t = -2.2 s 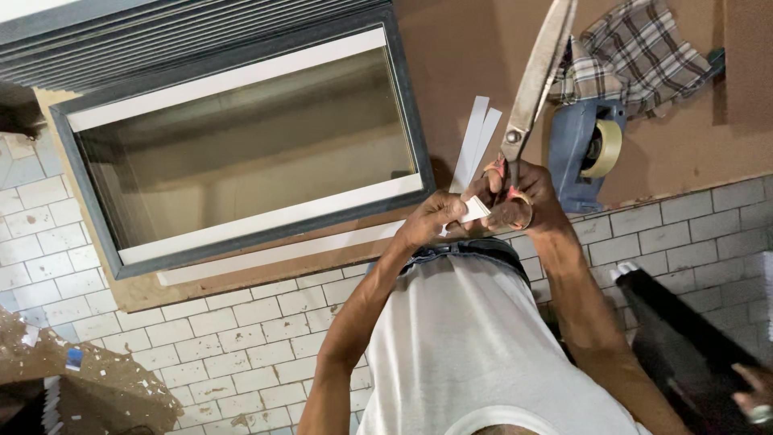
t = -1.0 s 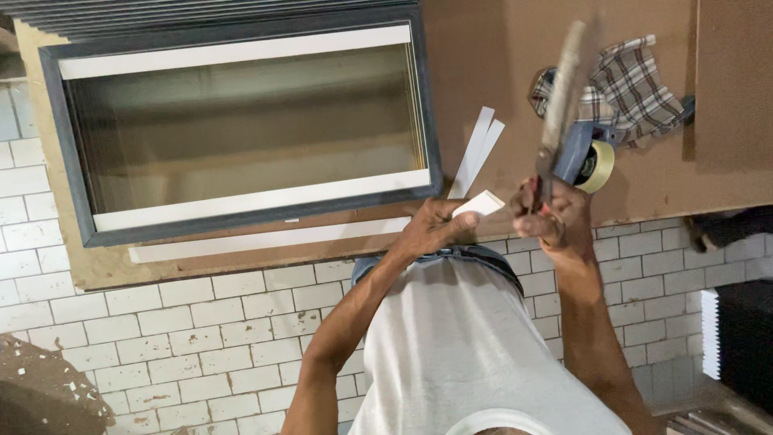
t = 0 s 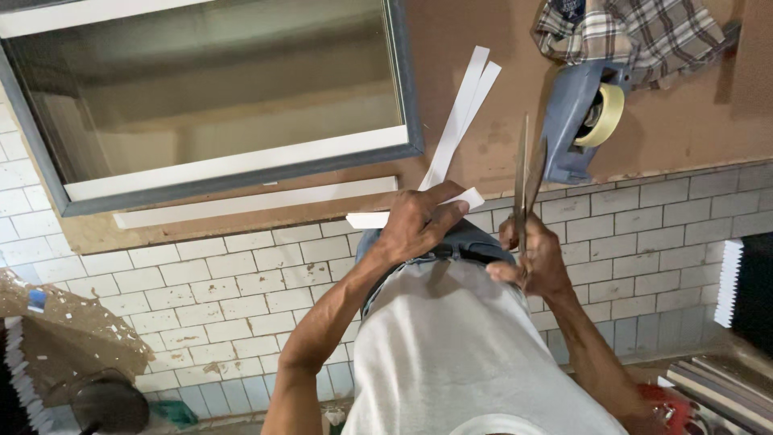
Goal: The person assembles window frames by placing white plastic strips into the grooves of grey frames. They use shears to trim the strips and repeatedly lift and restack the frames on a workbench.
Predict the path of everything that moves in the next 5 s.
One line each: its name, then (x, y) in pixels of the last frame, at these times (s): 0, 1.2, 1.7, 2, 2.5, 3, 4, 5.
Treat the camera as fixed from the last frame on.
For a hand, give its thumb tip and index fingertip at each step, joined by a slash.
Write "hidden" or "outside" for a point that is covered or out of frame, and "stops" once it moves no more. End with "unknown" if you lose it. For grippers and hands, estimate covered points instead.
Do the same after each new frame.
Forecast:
large metal shears: (524, 203) (526, 241) (528, 253) (549, 271) (600, 288) (648, 247) (582, 159) (574, 80)
white plastic strip: (413, 213) (456, 231) (464, 231) (496, 236) (552, 235) (509, 146) stops
pair of white plastic strips: (459, 118) (459, 118) (459, 118) (459, 118) (459, 118) (459, 118) (468, 130) (495, 144)
left hand: (463, 207)/(465, 197) (517, 234)/(517, 220) (523, 243)/(524, 230) (552, 263)/(552, 258) (585, 232)/(600, 212) (462, 127)/(459, 100) (457, 142)/(452, 134) (471, 191)/(476, 184)
right hand: (488, 267)/(504, 233) (509, 283)/(516, 279) (494, 291)/(512, 284) (522, 293)/(524, 293) (547, 305)/(557, 309) (583, 262)/(589, 270) (527, 208)/(538, 209) (510, 165)/(520, 142)

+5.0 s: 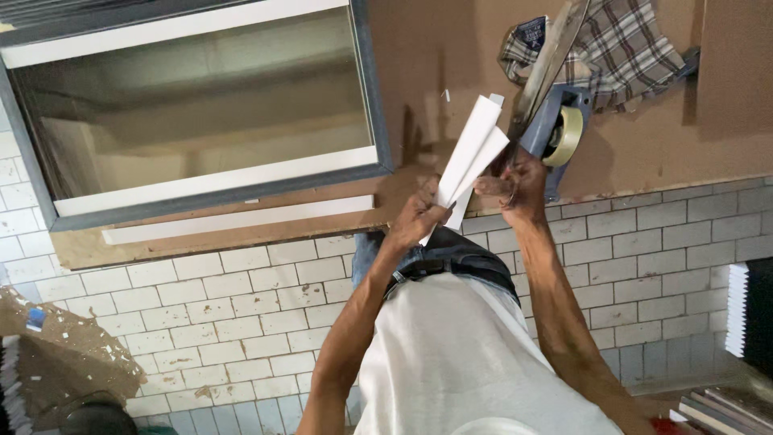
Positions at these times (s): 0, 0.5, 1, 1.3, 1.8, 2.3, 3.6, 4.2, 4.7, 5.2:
large metal shears: (531, 103) (528, 113) (539, 122) (543, 130) (535, 143) (485, 160) (406, 172) (431, 169) (425, 218) (419, 237)
pair of white plastic strips: (465, 163) (474, 182) (468, 186) (472, 186) (473, 187) (461, 186) hidden (374, 206) (339, 217) (345, 228)
left hand: (446, 208)/(450, 202) (473, 198)/(468, 169) (465, 204)/(466, 168) (456, 200)/(458, 175) (445, 198)/(446, 177) (442, 197)/(442, 176) (455, 203)/(457, 196) (366, 209)/(377, 206) (366, 204)/(376, 198) (374, 233)/(376, 230)
right hand: (477, 182)/(487, 161) (466, 193)/(480, 164) (470, 200)/(485, 171) (474, 197)/(492, 188) (479, 192)/(494, 187) (469, 191)/(476, 181) (417, 216)/(424, 229) (400, 230)/(415, 215) (431, 288)/(438, 246) (432, 293)/(447, 257)

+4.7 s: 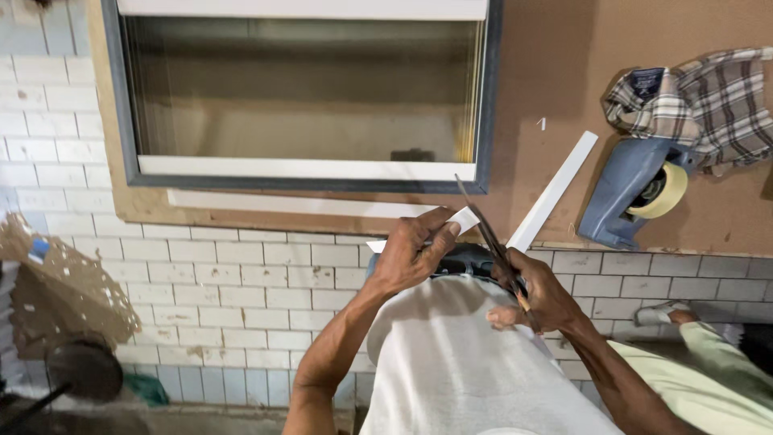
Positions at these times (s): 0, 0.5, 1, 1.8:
large metal shears: (493, 245) (483, 263) (493, 279) (608, 354)
pair of white plastic strips: (425, 234) (427, 246) (442, 259) (603, 301)
left hand: (455, 227)/(460, 220) (454, 255)/(454, 252) (466, 272)/(479, 259) (641, 342)/(649, 336)
right hand: (491, 319)/(498, 275) (490, 323)/(508, 288) (497, 331)/(519, 306) (592, 377)/(610, 381)

